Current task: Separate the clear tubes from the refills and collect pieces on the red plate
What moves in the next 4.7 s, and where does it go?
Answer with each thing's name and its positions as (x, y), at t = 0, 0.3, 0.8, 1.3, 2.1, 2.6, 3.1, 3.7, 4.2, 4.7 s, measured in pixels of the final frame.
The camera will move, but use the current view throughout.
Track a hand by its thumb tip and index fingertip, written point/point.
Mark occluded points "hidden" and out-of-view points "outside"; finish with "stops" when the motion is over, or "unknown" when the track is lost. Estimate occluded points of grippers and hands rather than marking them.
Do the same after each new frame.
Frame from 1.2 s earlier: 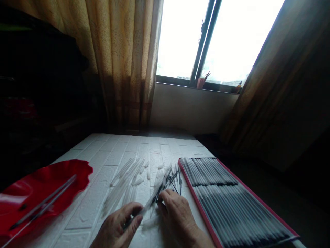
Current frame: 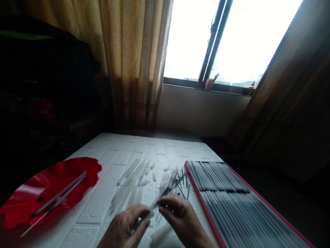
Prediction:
clear pen with black refill: (144, 216) (144, 221) (144, 223) (144, 226) (144, 225) (145, 222) (145, 225) (145, 222) (153, 207) (151, 205)
small black end plug: (159, 204) (155, 212) (153, 219) hidden hidden hidden hidden hidden hidden hidden
left hand: (148, 221)/(152, 216) (148, 224)/(152, 219) (149, 224)/(154, 221) (150, 228)/(154, 228) (150, 226)/(154, 225) (149, 224)/(152, 223) (150, 226)/(153, 227) (150, 224)/(153, 223) (146, 215)/(149, 214) (144, 210)/(145, 207)
right hand: (160, 209)/(157, 206) (155, 219)/(152, 214) (152, 222)/(149, 218) (154, 215)/(161, 233) (157, 217)/(161, 228) (160, 222)/(154, 220) (156, 217)/(162, 234) (158, 221)/(162, 229) (171, 198)/(173, 210) (167, 202)/(163, 200)

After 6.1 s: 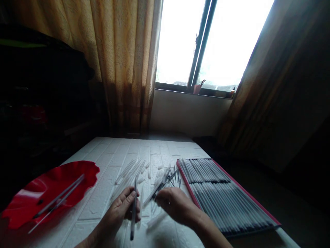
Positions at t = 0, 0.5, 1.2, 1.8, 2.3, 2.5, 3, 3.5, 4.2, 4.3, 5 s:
clear pen with black refill: (134, 209) (136, 201) (137, 195) (139, 196) (140, 199) (140, 200) (139, 201) (139, 200) (144, 187) (144, 187) (197, 174)
clear pen cap: hidden (165, 177) (154, 187) (154, 188) (151, 193) (149, 194) (148, 196) (147, 195) (159, 174) (159, 173) (194, 155)
left hand: (136, 191)/(138, 197) (137, 196)/(140, 195) (138, 198)/(140, 195) (138, 199)/(141, 196) (139, 202)/(143, 201) (138, 201)/(142, 203) (138, 202)/(142, 206) (138, 201)/(142, 203) (137, 196)/(140, 196) (137, 197)/(140, 197) unknown
right hand: (160, 201)/(158, 207) (164, 181)/(163, 175) (152, 188)/(150, 187) (153, 190)/(149, 188) (150, 194)/(148, 195) (148, 194)/(149, 200) (146, 196)/(148, 203) (146, 194)/(148, 202) (158, 174)/(159, 178) (155, 176)/(156, 179) (194, 162)/(192, 156)

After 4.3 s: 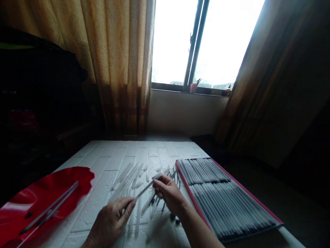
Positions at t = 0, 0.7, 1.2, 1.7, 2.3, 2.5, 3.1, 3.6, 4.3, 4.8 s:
clear pen with black refill: (142, 192) (196, 175) (221, 193) hidden hidden hidden hidden hidden hidden hidden
thin black pen refill: hidden hidden hidden hidden hidden hidden (160, 181) (172, 168) (173, 173) (174, 175)
clear pen cap: (157, 176) (193, 156) hidden hidden hidden hidden hidden hidden hidden hidden
right hand: (153, 180)/(154, 183) (193, 162)/(190, 156) (223, 191)/(214, 179) (220, 191)/(213, 183) (176, 185)/(174, 186) (181, 194)/(178, 194) (166, 191)/(163, 191) (169, 177)/(166, 173) (185, 167)/(178, 168) (186, 166)/(180, 167)

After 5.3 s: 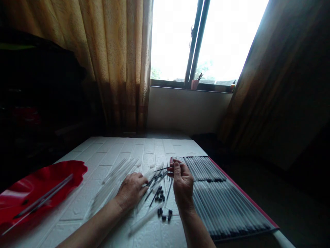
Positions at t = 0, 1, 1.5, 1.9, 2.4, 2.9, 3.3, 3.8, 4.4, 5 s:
clear pen tube: (144, 221) (143, 223) (139, 201) (134, 177) (140, 178) (143, 175) (140, 171) (145, 176) (149, 177) (149, 179)
thin black pen refill: (163, 169) (163, 170) (163, 170) (161, 170) (161, 168) (153, 171) hidden hidden hidden hidden
small black end plug: hidden hidden (148, 205) (148, 205) (148, 205) (148, 205) (149, 206) (150, 190) (158, 173) (157, 175)
left hand: (146, 188)/(148, 186) (149, 217)/(148, 213) (146, 189)/(155, 179) (142, 172)/(141, 172) (140, 178)/(140, 181) (144, 181)/(143, 183) (143, 173)/(145, 178) (146, 178)/(151, 177) (146, 182)/(150, 184) (146, 182)/(149, 183)
right hand: (176, 162)/(172, 162) (174, 163)/(171, 163) (175, 163)/(172, 163) (175, 165)/(171, 164) (177, 166)/(173, 164) (159, 171)/(155, 171) (153, 199)/(153, 202) (154, 192)/(150, 194) (158, 173)/(156, 169) (157, 176)/(157, 173)

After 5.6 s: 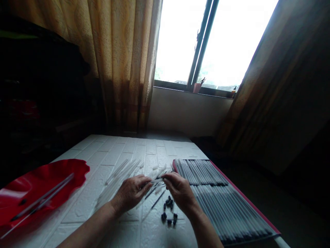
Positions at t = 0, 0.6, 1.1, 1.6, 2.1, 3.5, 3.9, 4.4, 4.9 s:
left hand: (152, 184)/(153, 185) (153, 187)/(153, 188) (152, 185)/(152, 189) stops
right hand: (165, 179)/(160, 179) (165, 177)/(168, 193) (164, 177)/(166, 192) (162, 183)/(162, 190) (165, 176)/(166, 194) (163, 181)/(164, 194) (162, 185)/(161, 189) (164, 177)/(167, 197) (161, 183)/(159, 189)

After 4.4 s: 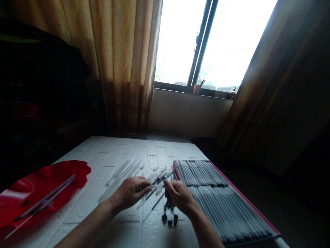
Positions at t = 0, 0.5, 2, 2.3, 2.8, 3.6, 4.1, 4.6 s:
clear pen tube: (155, 185) (154, 185) (159, 175) (172, 166) (170, 167) (160, 176) (149, 180) (140, 183)
left hand: (151, 188)/(150, 193) (151, 188)/(151, 191) (153, 185)/(153, 171) (157, 195)/(160, 190) (150, 183)/(152, 182) (151, 177)/(149, 174) (140, 165)/(141, 169) (134, 166)/(138, 167)
right hand: (164, 178)/(167, 198) (162, 184)/(159, 190) (172, 173)/(170, 176) (185, 166)/(182, 168) (179, 170)/(177, 170) (172, 174)/(170, 177) (154, 185)/(154, 197) (143, 192)/(139, 200)

